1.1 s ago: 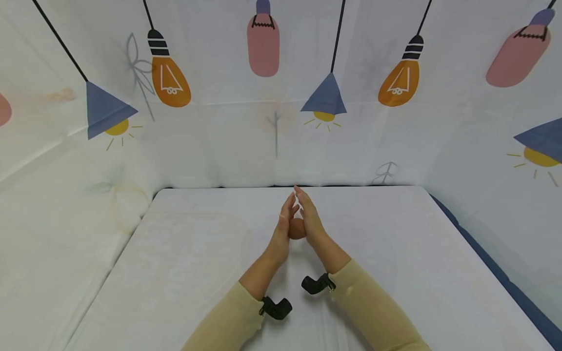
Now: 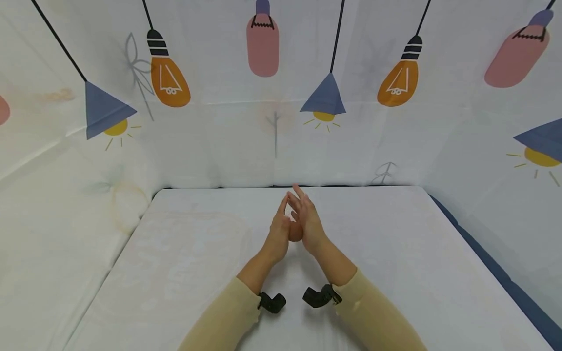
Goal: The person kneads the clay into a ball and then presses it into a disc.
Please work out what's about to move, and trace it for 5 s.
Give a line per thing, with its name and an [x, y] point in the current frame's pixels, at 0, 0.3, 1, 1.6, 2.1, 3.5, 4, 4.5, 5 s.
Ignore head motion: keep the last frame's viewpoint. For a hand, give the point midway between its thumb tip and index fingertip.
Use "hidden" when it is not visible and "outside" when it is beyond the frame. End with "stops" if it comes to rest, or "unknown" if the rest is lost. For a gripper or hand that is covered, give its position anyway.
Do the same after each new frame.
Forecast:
left hand: [287, 205] [294, 209] [288, 203] [280, 200] [296, 209] [287, 202] [302, 212] [291, 202] [279, 198]
right hand: [298, 190] [303, 186] [293, 196] [288, 201] [304, 187] [298, 198] [311, 186] [298, 195] [286, 206]

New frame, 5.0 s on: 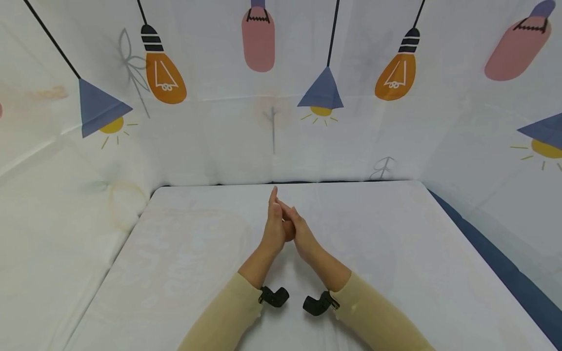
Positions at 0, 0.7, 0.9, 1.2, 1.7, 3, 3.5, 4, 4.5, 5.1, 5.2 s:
brown clay ball: [289, 230] [298, 230] [299, 229] [298, 227] [293, 228] [301, 225] [290, 225] [294, 224] [302, 226] [297, 229] [295, 230]
left hand: [276, 195] [293, 206] [296, 208] [293, 206] [285, 195] [293, 203] [275, 192] [284, 194] [297, 203] [289, 199] [286, 198]
right hand: [283, 203] [300, 188] [302, 185] [302, 186] [292, 198] [304, 184] [289, 195] [301, 188] [307, 180] [296, 190] [294, 192]

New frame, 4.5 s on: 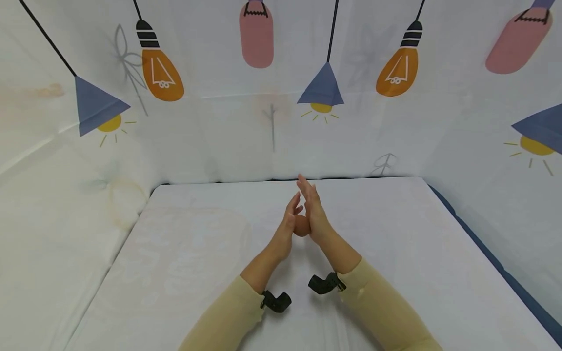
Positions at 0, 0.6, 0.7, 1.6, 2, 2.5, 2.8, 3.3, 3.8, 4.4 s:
brown clay ball: [301, 225] [295, 228] [293, 229] [300, 228] [296, 226] [290, 228] [293, 228] [301, 227] [298, 228] [290, 229]
left hand: [296, 203] [288, 199] [285, 197] [289, 201] [285, 196] [276, 191] [281, 194] [295, 201] [288, 197] [278, 192]
right hand: [306, 179] [295, 189] [294, 191] [304, 182] [296, 188] [288, 196] [298, 189] [304, 180] [297, 188] [290, 194]

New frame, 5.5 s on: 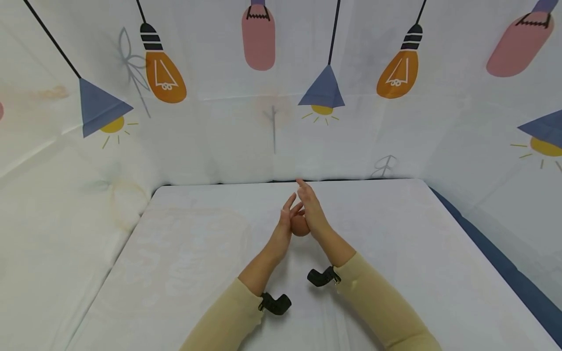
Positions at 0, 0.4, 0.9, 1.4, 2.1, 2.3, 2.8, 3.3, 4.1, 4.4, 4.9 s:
brown clay ball: [299, 225] [294, 226] [288, 227] [296, 225] [299, 221] [297, 223] [292, 225] [295, 225] [301, 221] [293, 224] [289, 226]
left hand: [291, 201] [284, 194] [275, 190] [288, 198] [291, 199] [289, 196] [283, 193] [287, 196] [293, 200] [285, 194] [279, 194]
right hand: [298, 184] [294, 194] [291, 195] [302, 183] [300, 185] [297, 191] [288, 199] [301, 187] [302, 184] [293, 195] [292, 196]

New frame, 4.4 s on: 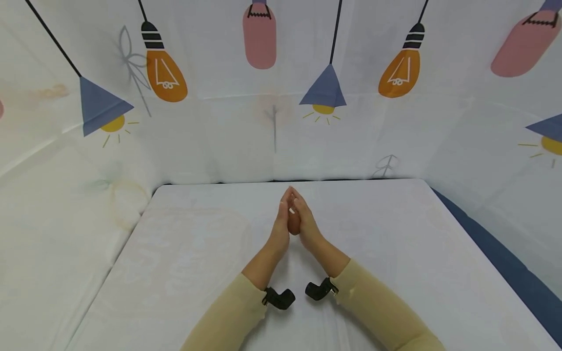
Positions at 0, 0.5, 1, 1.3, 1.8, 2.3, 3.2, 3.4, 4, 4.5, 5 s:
left hand: [286, 194] [280, 194] [291, 202] [296, 205] [287, 199] [278, 196] [291, 201] [285, 197] [282, 198] [294, 204] [277, 197]
right hand: [294, 194] [293, 196] [305, 183] [304, 183] [293, 193] [287, 202] [295, 190] [290, 195] [296, 193] [305, 181] [285, 197]

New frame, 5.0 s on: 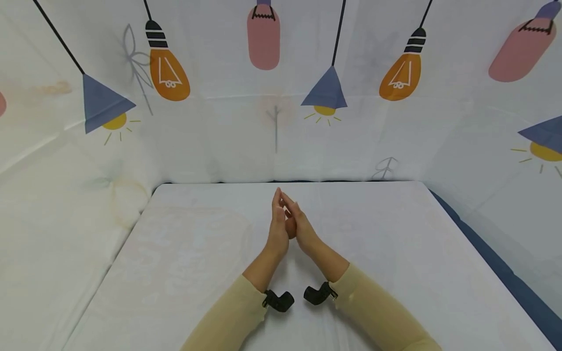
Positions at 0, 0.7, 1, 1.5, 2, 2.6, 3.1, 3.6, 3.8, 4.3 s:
left hand: [279, 197] [287, 202] [291, 204] [284, 200] [281, 196] [291, 202] [278, 196] [277, 195] [286, 198] [292, 203]
right hand: [286, 197] [299, 186] [299, 182] [294, 189] [297, 191] [301, 184] [285, 199] [289, 199] [295, 192] [301, 187]

